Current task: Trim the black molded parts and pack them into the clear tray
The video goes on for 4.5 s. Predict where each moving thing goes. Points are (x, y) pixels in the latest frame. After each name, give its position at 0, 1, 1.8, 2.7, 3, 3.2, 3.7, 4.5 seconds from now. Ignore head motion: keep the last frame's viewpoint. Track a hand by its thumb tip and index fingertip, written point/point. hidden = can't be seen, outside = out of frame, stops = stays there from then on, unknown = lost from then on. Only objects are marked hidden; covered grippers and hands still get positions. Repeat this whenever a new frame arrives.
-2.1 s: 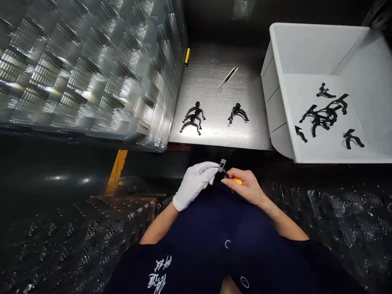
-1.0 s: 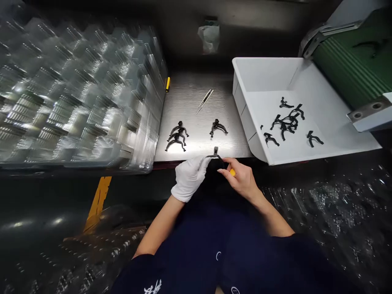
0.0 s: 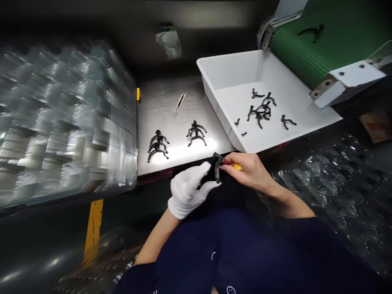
yellow-handled trimming knife: (236, 167) (210, 178) (198, 170) (192, 175) (195, 169) (192, 171) (190, 171) (189, 175)
black forked molded part: (218, 163) (196, 186) (192, 187) (194, 186) (191, 186) (189, 184) (183, 181) (187, 184)
left hand: (214, 179)/(208, 164) (191, 186)/(191, 183) (186, 187)/(185, 186) (188, 191)/(190, 187) (182, 185)/(181, 184) (181, 183)/(180, 183) (174, 177)/(174, 181) (180, 186)/(179, 185)
right hand: (223, 166)/(227, 169) (195, 179)/(195, 185) (200, 175)/(190, 172) (196, 178)/(184, 176) (196, 174)/(186, 171) (197, 174)/(186, 172) (195, 174)/(184, 170) (195, 175)/(182, 173)

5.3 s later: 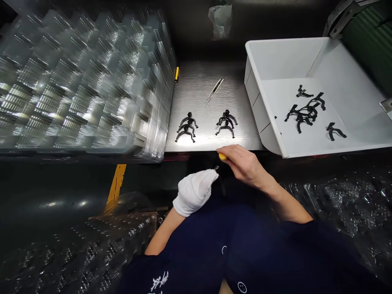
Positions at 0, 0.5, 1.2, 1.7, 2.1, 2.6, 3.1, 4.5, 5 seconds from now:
yellow-handled trimming knife: (222, 156) (223, 153) (226, 174) (233, 175) (236, 173) (242, 172) (324, 126) (230, 157) (226, 150)
black forked molded part: (217, 171) (212, 170) (213, 164) (216, 169) (220, 168) (188, 119) (190, 109) stops
left hand: (210, 176)/(216, 173) (204, 166)/(203, 166) (211, 173)/(215, 166) (210, 173)/(213, 174) (216, 183)/(217, 167) (184, 120)/(183, 122) (187, 103)/(187, 109) (210, 168)/(210, 164) unknown
right hand: (224, 161)/(211, 156) (224, 159)/(216, 152) (211, 176)/(225, 181) (220, 176)/(227, 182) (222, 173)/(228, 180) (227, 169)/(226, 167) (306, 116)/(300, 117) (229, 164)/(225, 152) (225, 156)/(218, 152)

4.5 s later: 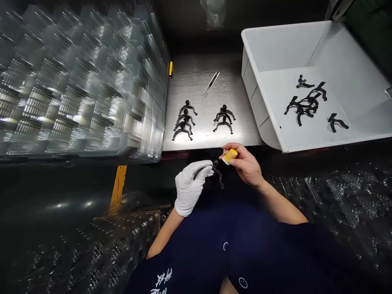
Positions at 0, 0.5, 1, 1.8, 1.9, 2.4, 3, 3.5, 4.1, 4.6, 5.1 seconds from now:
yellow-handled trimming knife: (230, 155) (225, 148) (234, 146) (227, 154) (228, 153) (218, 167) (222, 161) (227, 153) (228, 174) (235, 174) (234, 176)
right hand: (229, 163)/(224, 150) (225, 154)/(217, 150) (229, 152)/(226, 144) (229, 160)/(222, 155) (229, 158)/(224, 151) (227, 163)/(220, 158) (226, 163)/(219, 158) (229, 158)/(222, 152) (217, 178)/(225, 181) (220, 180)/(220, 179) (221, 182)/(224, 184)

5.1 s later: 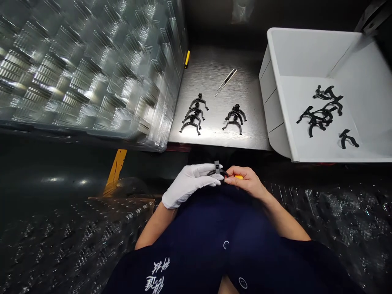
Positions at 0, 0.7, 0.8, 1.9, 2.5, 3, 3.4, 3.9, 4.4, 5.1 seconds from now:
yellow-handled trimming knife: (238, 176) (237, 178) (235, 182) (240, 182) (245, 173) (249, 166) (253, 160) (290, 183) hidden hidden
black forked molded part: (217, 168) (225, 164) (223, 167) (221, 165) (233, 175) (238, 179) (239, 157) (233, 128) (230, 124) (230, 124)
black forked molded part: hidden hidden hidden hidden hidden hidden hidden (309, 135) (279, 130) (234, 158)
left hand: (220, 182)/(220, 166) (217, 160)/(220, 160) (215, 159)/(217, 159) (215, 169)/(219, 166) (216, 189)/(228, 187) (227, 202)/(239, 198) (230, 160)/(229, 157) (229, 128)/(224, 131) (233, 120)/(223, 122) (228, 158)/(227, 152)
right hand: (224, 180)/(227, 182) (224, 178)/(224, 180) (224, 177)/(224, 180) (224, 181)/(229, 184) (227, 167)/(222, 160) (222, 171)/(216, 163) (242, 154)/(240, 150) (274, 170)/(269, 168) (286, 135)/(288, 132) (236, 169)/(230, 174)

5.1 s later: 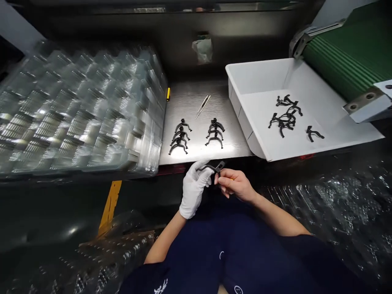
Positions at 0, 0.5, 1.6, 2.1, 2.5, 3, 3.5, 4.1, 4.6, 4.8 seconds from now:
yellow-handled trimming knife: hidden (227, 175) hidden hidden hidden (216, 168) (215, 170) (217, 165) (218, 161) (212, 170)
black forked molded part: (216, 168) (204, 187) hidden hidden (209, 181) (211, 179) (213, 181) (209, 178) (204, 175) (203, 174)
left hand: (211, 170)/(211, 164) (199, 172)/(204, 177) (206, 176)/(207, 171) unknown
right hand: (218, 177)/(216, 184) (215, 181)/(207, 167) unknown

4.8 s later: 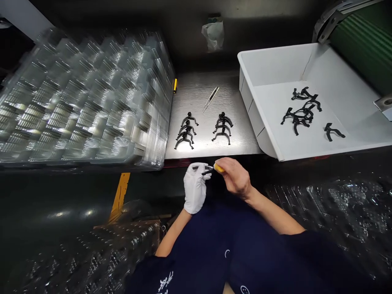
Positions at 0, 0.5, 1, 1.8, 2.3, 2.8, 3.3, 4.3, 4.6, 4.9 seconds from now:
yellow-handled trimming knife: (219, 168) (220, 169) (219, 167) (238, 176) (237, 179) (238, 179) (244, 176) (231, 179) stops
black forked molded part: (209, 171) (211, 173) (216, 177) (213, 169) (215, 175) (218, 169) (226, 165) (219, 167) (217, 185) (215, 188)
left hand: (204, 164)/(205, 167) (204, 167)/(204, 168) (209, 173)/(210, 171) (213, 174)/(213, 169) (214, 189)/(216, 176) (215, 185)/(215, 171) (217, 169)/(219, 163) (216, 180)/(223, 180) (211, 184)/(212, 183) (210, 184)/(211, 185)
right hand: (225, 168)/(217, 163) (224, 169)/(217, 163) (223, 170)/(216, 164) (225, 177)/(229, 183) (224, 180)/(226, 185) (227, 179)/(230, 186) (233, 171)/(232, 174) (219, 164)/(218, 170) (217, 188)/(214, 185) (218, 189)/(217, 183)

